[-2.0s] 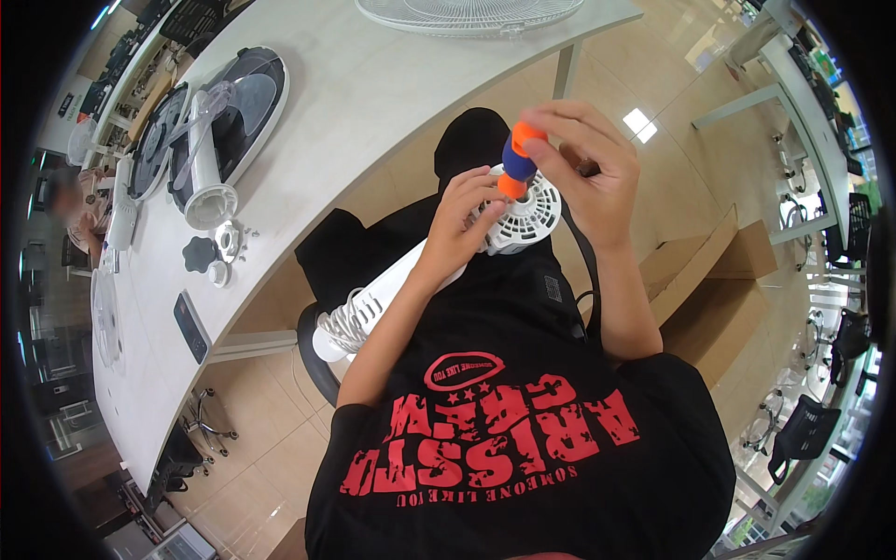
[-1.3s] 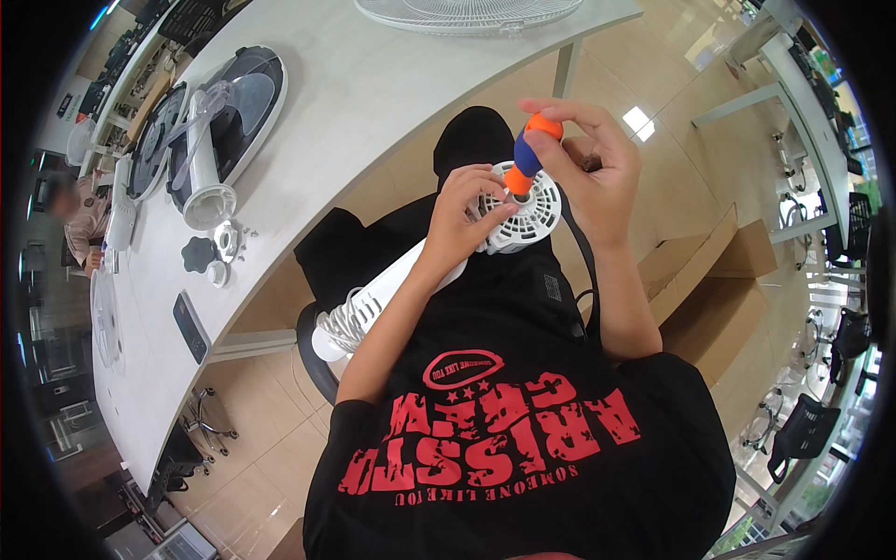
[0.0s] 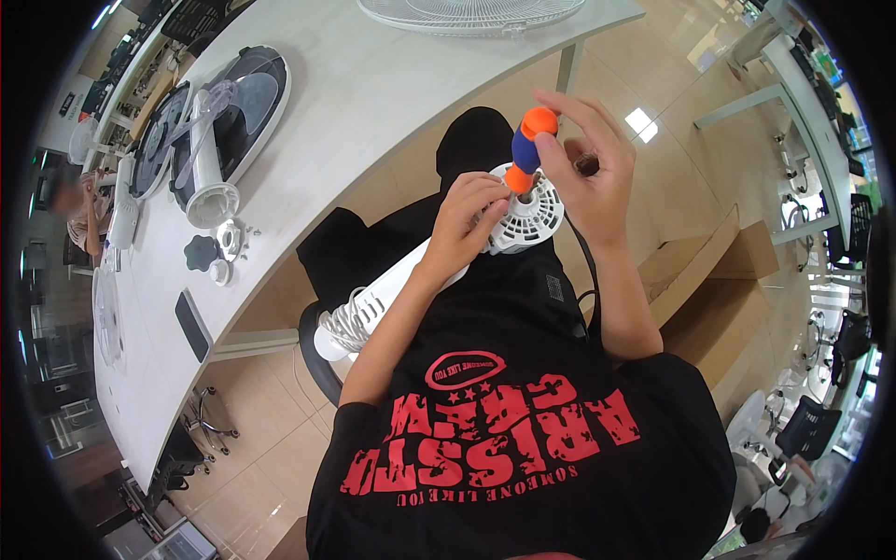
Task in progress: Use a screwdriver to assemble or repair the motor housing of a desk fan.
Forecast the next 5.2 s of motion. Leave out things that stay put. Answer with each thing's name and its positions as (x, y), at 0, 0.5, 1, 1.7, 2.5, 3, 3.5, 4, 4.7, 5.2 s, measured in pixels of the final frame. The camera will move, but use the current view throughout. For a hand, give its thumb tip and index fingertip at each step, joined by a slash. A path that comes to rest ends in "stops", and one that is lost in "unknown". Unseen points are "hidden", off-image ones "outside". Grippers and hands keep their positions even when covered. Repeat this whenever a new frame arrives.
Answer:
orange and blue screwdriver: (526, 155) (530, 158) (531, 167) (536, 155) (566, 150) (520, 170) (515, 175) (536, 184) (568, 209) (579, 172)
white fan motor housing with column: (470, 241) (470, 241) (472, 241) (471, 242) (425, 266) (505, 275) stops
left hand: (508, 210)/(508, 197) (508, 210)/(507, 196) (509, 212)/(505, 201) (490, 208)/(503, 193) (491, 205)/(491, 189) (261, 249)/(253, 244) (241, 250)/(238, 247) (279, 211)/(274, 202) (431, 425)/(481, 369) unknown
right hand: (535, 135)/(537, 97) (536, 138)/(532, 104) (512, 162)/(521, 114) (533, 140)/(542, 95) (584, 115)/(586, 86) (520, 126)/(505, 115) (509, 131)/(498, 117) (533, 140)/(523, 121) (584, 160)/(567, 147) (586, 156)/(570, 146)

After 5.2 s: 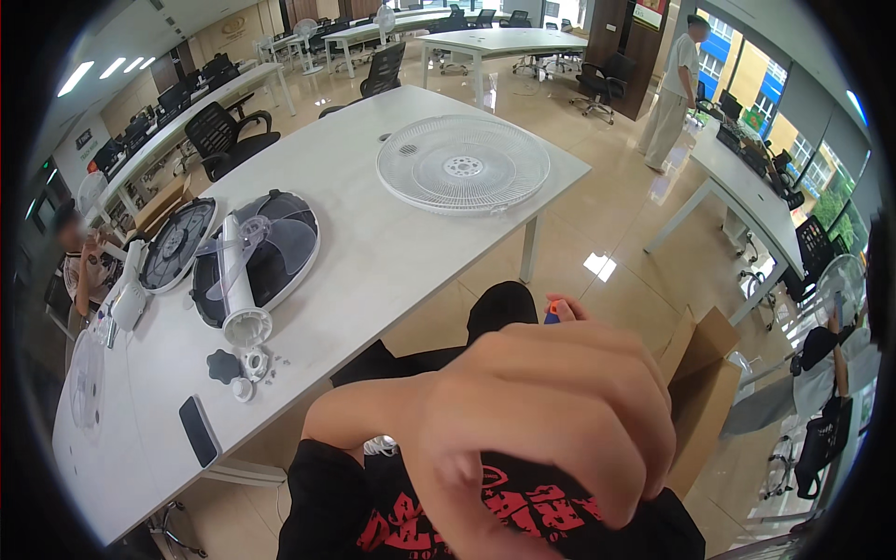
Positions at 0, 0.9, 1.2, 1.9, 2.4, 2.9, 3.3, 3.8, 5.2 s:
orange and blue screwdriver: (553, 314) (548, 329) (558, 332) (604, 323) (587, 326) (584, 324) (583, 326) (586, 325) (574, 335)
white fan motor housing with column: (381, 447) (381, 447) (493, 392) (494, 377) (494, 378) stops
left hand: outside/(589, 522) (496, 416)/(555, 381) (520, 382)/(517, 348) (525, 370)/(525, 339) unknown
right hand: (557, 301)/(544, 296) (562, 303)/(549, 297) (574, 294)/(558, 288) (625, 293)/(619, 283) (595, 303)/(596, 289) (591, 302)/(594, 289) (589, 303)/(594, 291) (592, 300)/(598, 287) (562, 309)/(583, 299)

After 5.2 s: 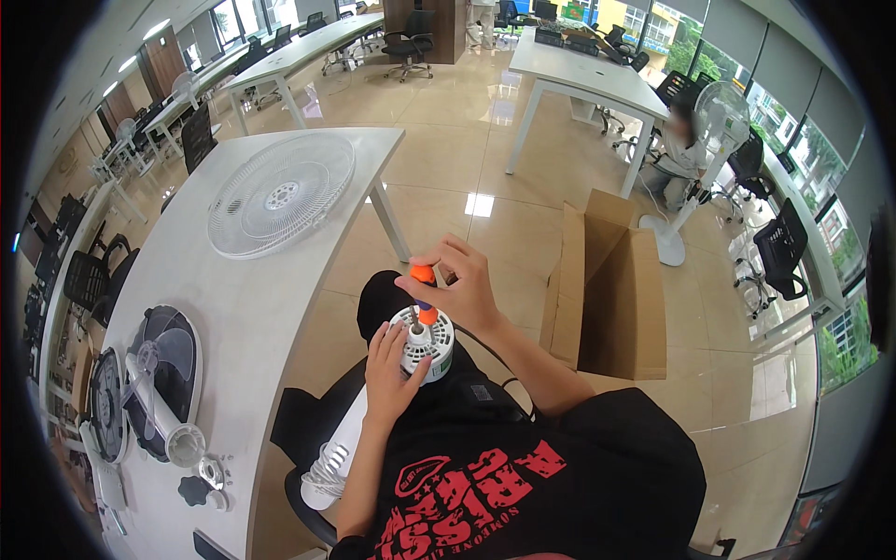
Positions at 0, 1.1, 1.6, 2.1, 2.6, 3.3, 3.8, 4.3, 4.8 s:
orange and blue screwdriver: (426, 301) (416, 307) (425, 306) (442, 301) (409, 292) (349, 297) stops
white fan motor housing with column: (389, 381) (387, 385) (388, 386) (394, 385) (384, 390) (365, 399) stops
left hand: (424, 359)/(404, 330) (418, 362)/(403, 332) (423, 363)/(407, 332) (434, 361)/(416, 330) (422, 353)/(396, 325) (385, 353)/(351, 336) unknown
right hand: (400, 284)/(415, 264) (402, 293)/(396, 275) (417, 284)/(410, 269) (438, 277)/(436, 265) (406, 268)/(399, 260) (337, 275)/(330, 267) (331, 275)/(322, 267) stops

